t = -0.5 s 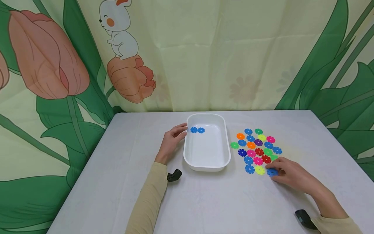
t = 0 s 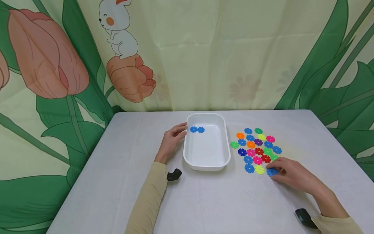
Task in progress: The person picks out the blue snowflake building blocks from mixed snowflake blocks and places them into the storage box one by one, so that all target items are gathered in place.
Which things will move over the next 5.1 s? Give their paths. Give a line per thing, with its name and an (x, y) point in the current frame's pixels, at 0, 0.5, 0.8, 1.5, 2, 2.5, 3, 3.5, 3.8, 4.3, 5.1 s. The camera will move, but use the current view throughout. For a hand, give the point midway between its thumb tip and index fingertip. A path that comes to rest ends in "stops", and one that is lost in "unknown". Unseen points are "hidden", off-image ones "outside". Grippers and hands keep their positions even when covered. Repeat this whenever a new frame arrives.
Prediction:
blue snowflake block: (272, 172) (267, 163) (260, 154) (242, 135) (233, 125) (227, 121) (221, 118) (215, 117) (212, 116) (207, 118) (204, 121)
right hand: (271, 175) (267, 166) (260, 156) (243, 137) (235, 127) (229, 122) (222, 118) (216, 117) (213, 115) (207, 118) (205, 122)

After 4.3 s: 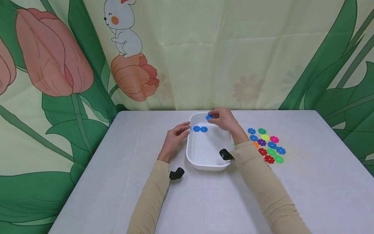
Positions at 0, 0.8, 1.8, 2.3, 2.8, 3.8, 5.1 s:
blue snowflake block: (210, 118) (207, 121) (210, 125) (210, 126) (211, 129) stops
right hand: (211, 118) (208, 122) (211, 126) (212, 128) (214, 130) (214, 130) (212, 118)

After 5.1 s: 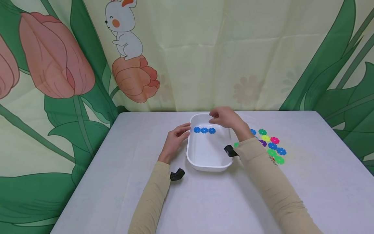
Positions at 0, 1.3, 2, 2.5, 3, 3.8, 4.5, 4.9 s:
right hand: (213, 119) (260, 141) (286, 149) (289, 150) (286, 153) (286, 154) stops

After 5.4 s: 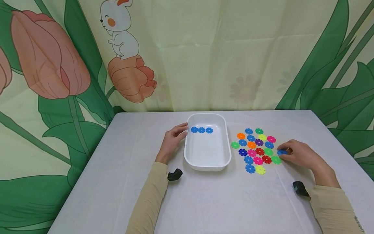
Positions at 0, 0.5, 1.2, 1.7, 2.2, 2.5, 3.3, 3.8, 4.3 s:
blue snowflake block: (282, 152) (283, 148) (266, 144) (247, 141) (234, 132) (225, 126) (206, 120) (201, 123) (195, 129)
right hand: (282, 155) (282, 150) (267, 146) (248, 144) (236, 135) (226, 128) (207, 121) (202, 124) (197, 130)

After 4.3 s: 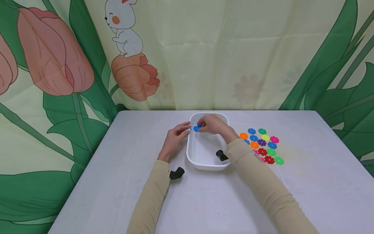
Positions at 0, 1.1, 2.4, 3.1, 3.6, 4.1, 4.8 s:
blue snowflake block: (198, 128) (198, 136) stops
right hand: (200, 129) (199, 136) (199, 136) (199, 136) (199, 134) (199, 131) (206, 126)

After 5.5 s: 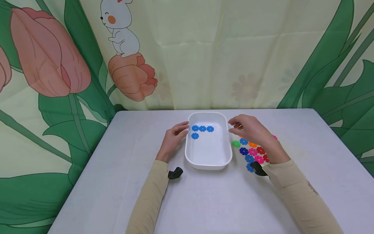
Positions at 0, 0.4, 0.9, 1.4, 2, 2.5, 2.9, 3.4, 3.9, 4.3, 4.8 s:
right hand: (232, 128) (243, 141) (249, 153) (250, 164) (251, 169) (251, 167) (251, 165) (251, 162) (249, 161) stops

